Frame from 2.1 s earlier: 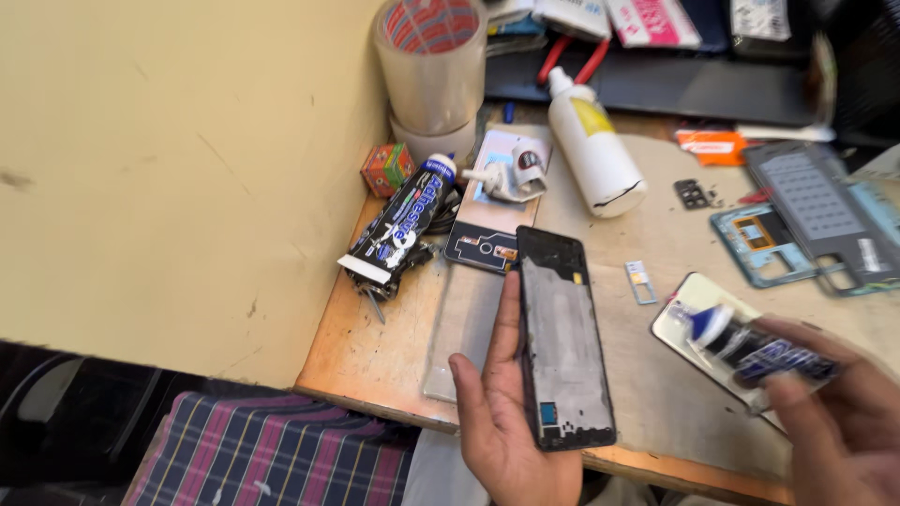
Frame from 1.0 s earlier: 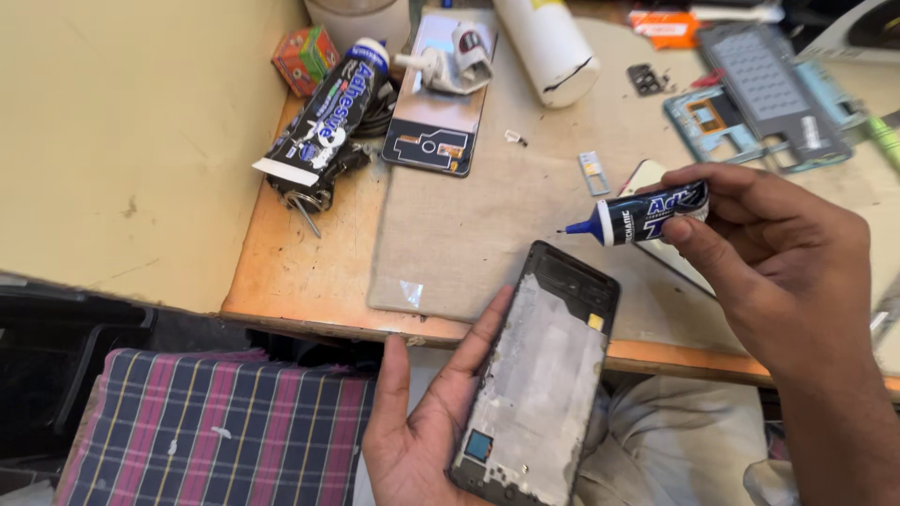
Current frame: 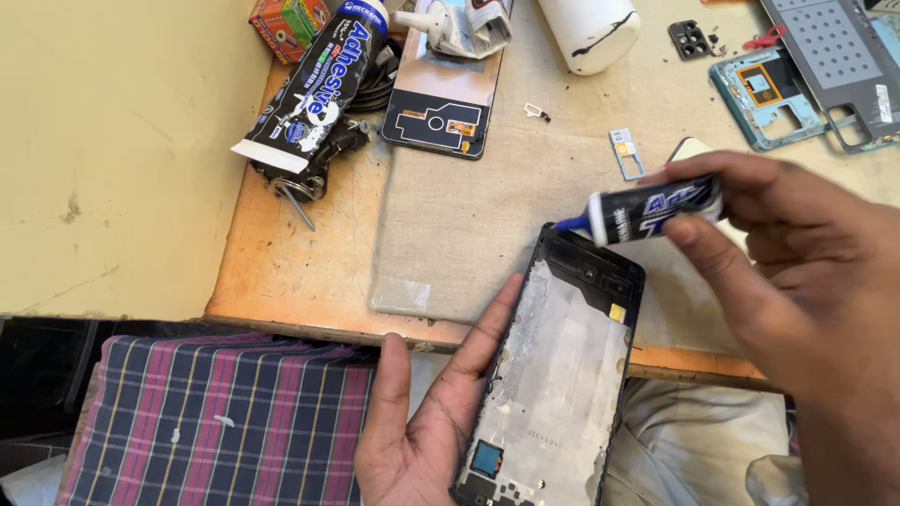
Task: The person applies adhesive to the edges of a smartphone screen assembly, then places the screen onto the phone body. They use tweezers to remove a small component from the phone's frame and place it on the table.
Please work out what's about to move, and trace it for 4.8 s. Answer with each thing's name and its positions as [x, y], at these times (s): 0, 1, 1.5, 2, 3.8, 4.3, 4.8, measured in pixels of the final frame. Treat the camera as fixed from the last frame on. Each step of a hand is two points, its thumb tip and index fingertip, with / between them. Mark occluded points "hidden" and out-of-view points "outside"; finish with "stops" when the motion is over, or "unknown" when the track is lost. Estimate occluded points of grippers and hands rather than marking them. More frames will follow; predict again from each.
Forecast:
black phone body with exposed internals: [551, 375] [544, 370] [545, 373] [557, 373] [548, 387] [553, 398] [608, 422]
small adhesive tube with blue nozzle: [647, 209] [758, 220] [740, 270] [762, 401] outside outside outside
left hand: [379, 329]/[520, 290] [371, 328]/[533, 284] [367, 330]/[534, 284] [382, 338]/[533, 273] [372, 351]/[529, 295] [379, 346]/[551, 316] [424, 353]/[601, 318]
right hand: [675, 217]/[676, 164] [783, 226]/[803, 180] [761, 282]/[775, 230] [781, 408]/[789, 353] outside outside outside/[889, 273]

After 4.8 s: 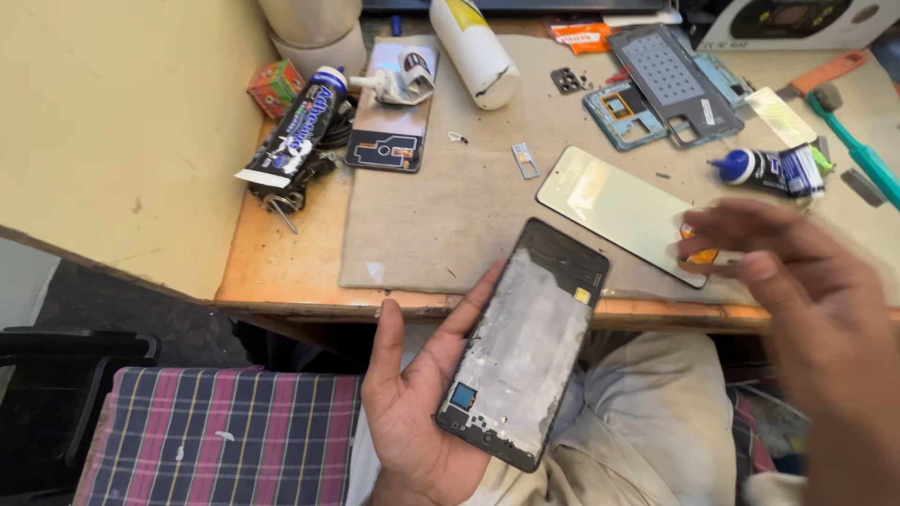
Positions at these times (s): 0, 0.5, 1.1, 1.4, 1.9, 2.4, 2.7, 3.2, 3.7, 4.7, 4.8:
black phone body with exposed internals: [523, 343] [542, 408] [547, 347] [565, 305] [520, 288] [490, 283] [486, 279] [452, 274] [469, 264] [508, 239] [504, 240]
replacement phone screen with ACTIVE film: [626, 214] [626, 214] [626, 214] [626, 214] [626, 214] [626, 214] [626, 214] [626, 214] [605, 190] [610, 201] [593, 207]
left hand: [381, 302]/[514, 270] [431, 259]/[555, 265] [386, 227]/[558, 236] [386, 286]/[525, 278] [424, 309]/[522, 238] [404, 269]/[473, 198] [408, 266]/[481, 206] [338, 277]/[416, 194] [350, 270]/[443, 192] [404, 259]/[488, 173] [403, 263]/[492, 177]
right hand: [749, 254]/[716, 219] [689, 299]/[600, 325] [634, 384]/[604, 334] [629, 351]/[609, 311] [576, 348]/[557, 301] [561, 349]/[539, 321] [568, 342]/[538, 318] [615, 257]/[653, 213] [629, 239]/[631, 174] [644, 198]/[631, 165] [633, 212]/[618, 178]

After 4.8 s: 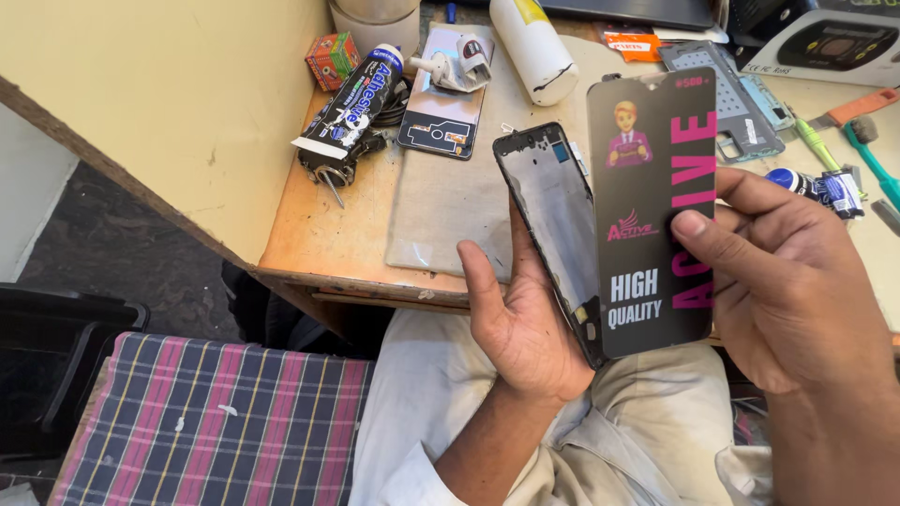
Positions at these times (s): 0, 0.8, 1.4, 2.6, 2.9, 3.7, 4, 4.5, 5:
black phone body with exposed internals: [557, 236] [565, 266] [569, 272] [578, 290] [587, 288] [679, 308] [675, 338] [658, 335] [654, 313]
replacement phone screen with ACTIVE film: [654, 211] [612, 249] [611, 258] [603, 277] [607, 283] hidden hidden hidden hidden
left hand: [457, 249]/[547, 173] [474, 254]/[561, 178] [482, 256]/[567, 182] [511, 300]/[584, 234] [537, 281]/[596, 221] [680, 213]/[654, 193] [706, 236]/[688, 230] [679, 233]/[662, 236] [655, 208]/[644, 224]
right hand: [692, 220]/[678, 186] [628, 250]/[631, 177] [626, 253]/[624, 185] [577, 313]/[621, 219] [584, 339]/[614, 246] [758, 288]/[687, 256] [752, 312]/[688, 279] [734, 331]/[690, 305] [731, 297]/[664, 264]

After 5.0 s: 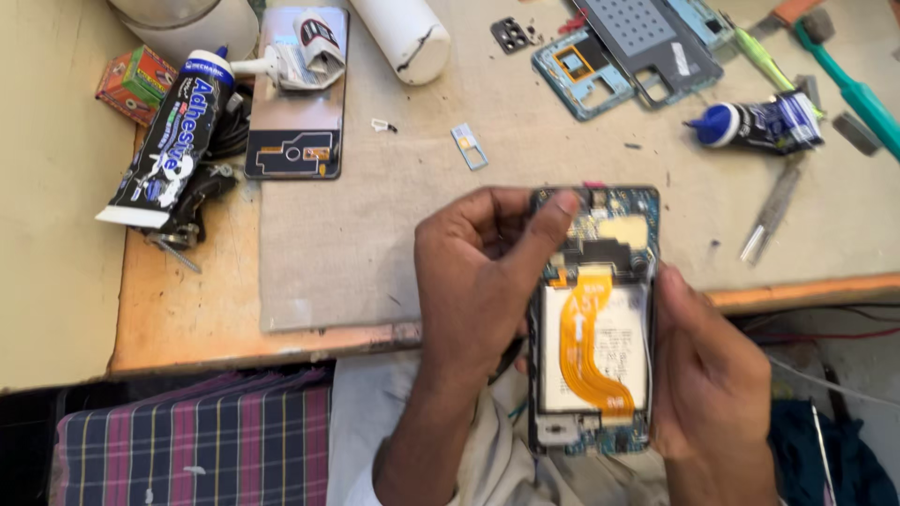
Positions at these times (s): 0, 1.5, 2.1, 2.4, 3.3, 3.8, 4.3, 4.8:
black phone body with exposed internals: [592, 319] [629, 321] [637, 325] [636, 333] [703, 363] [713, 365] [682, 355] [613, 314]
left hand: [567, 202]/[563, 217] [639, 461]/[596, 374] [646, 450]/[608, 366] [651, 460]/[608, 371] outside/[645, 409] outside/[659, 425] [672, 500]/[625, 401] [614, 406]/[584, 333]
right hand: [678, 283]/[603, 248] [720, 489]/[661, 422] [713, 497]/[649, 433] [698, 504]/[642, 446] outside/[654, 466] [693, 497]/[655, 468] [682, 500]/[649, 441] [659, 473]/[627, 425]

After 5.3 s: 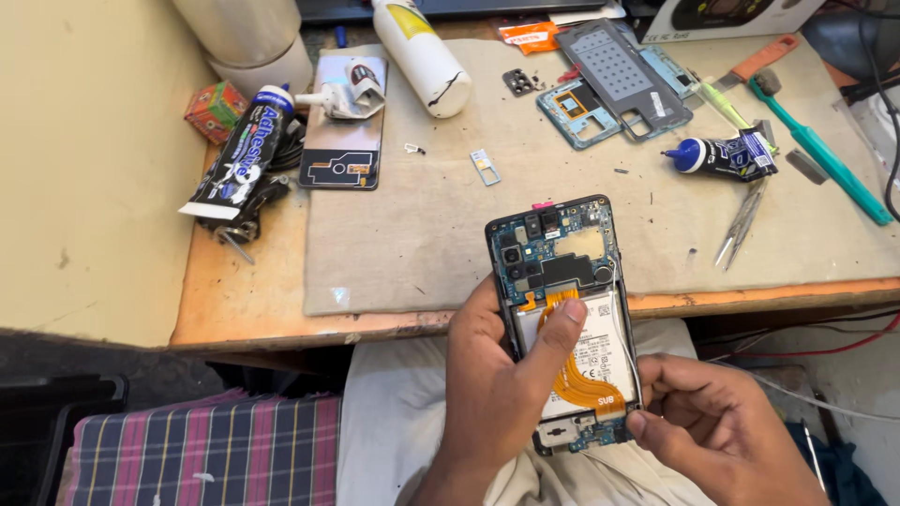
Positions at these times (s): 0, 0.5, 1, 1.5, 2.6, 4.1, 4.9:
black phone body with exposed internals: [564, 323] [580, 314] [554, 364] [559, 248] [538, 329] [474, 151] [474, 122]
replacement phone screen with ACTIVE film: hidden hidden hidden [570, 254] hidden [480, 154] [475, 124]
metal tweezers: [741, 225] [741, 225] [741, 225] hidden [636, 351] [673, 183] [642, 183]
left hand: [578, 306]/[576, 288] [573, 303]/[569, 274] [481, 275]/[578, 269] [565, 223]/[565, 198] [557, 409]/[564, 384] [497, 136]/[480, 111] [451, 60]/[452, 46]
right hand: [631, 426]/[616, 388] [637, 341]/[613, 312] [609, 344]/[568, 304] [655, 229]/[631, 206] [662, 377]/[634, 343] [657, 200]/[663, 176] [618, 193]/[620, 172]

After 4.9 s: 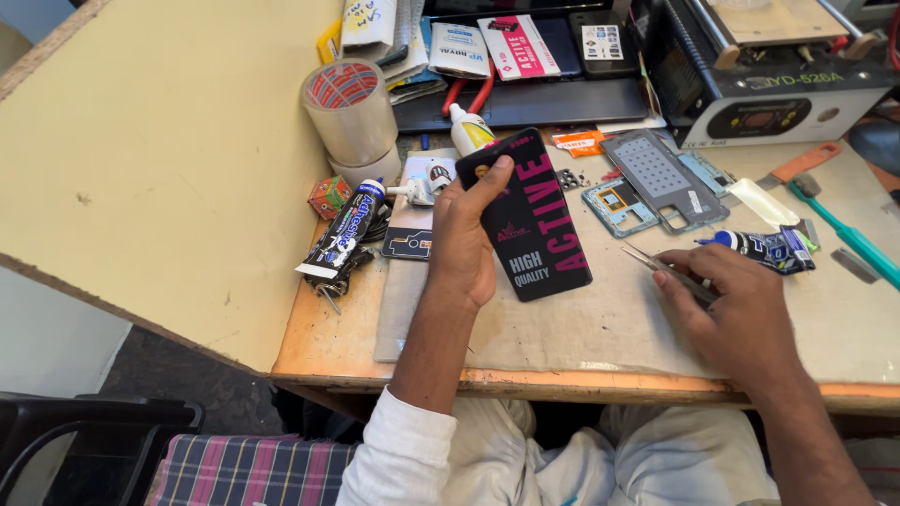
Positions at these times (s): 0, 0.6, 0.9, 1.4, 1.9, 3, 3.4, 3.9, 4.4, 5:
black phone body with exposed internals: [525, 214] [513, 296] [485, 378] [492, 411] [491, 418] [583, 298] [579, 285] [495, 257] [475, 245] [486, 241]
replacement phone screen with ACTIVE film: [526, 215] hidden hidden hidden hidden [584, 304] [579, 291] [497, 260] [476, 245] [487, 243]
metal tweezers: [675, 274] [665, 343] [610, 428] [598, 462] [604, 471] [682, 330] [673, 309] [636, 288] [676, 304] [676, 304]
left hand: [507, 167]/[510, 155] [436, 258]/[461, 249] [437, 403]/[460, 384] [469, 445]/[484, 444] [472, 473]/[484, 460] [593, 328]/[596, 281] [591, 307]/[592, 261] [506, 243]/[488, 215] [480, 221]/[460, 199] [485, 216]/[464, 196]
right hand: [661, 279]/[664, 261] [645, 350]/[637, 308] [615, 440]/[600, 396] [603, 483]/[592, 440] [608, 493]/[604, 455] [704, 339]/[691, 320] [698, 312]/[684, 300] [618, 286]/[614, 257] [528, 265]/[530, 235] [532, 259]/[531, 226]

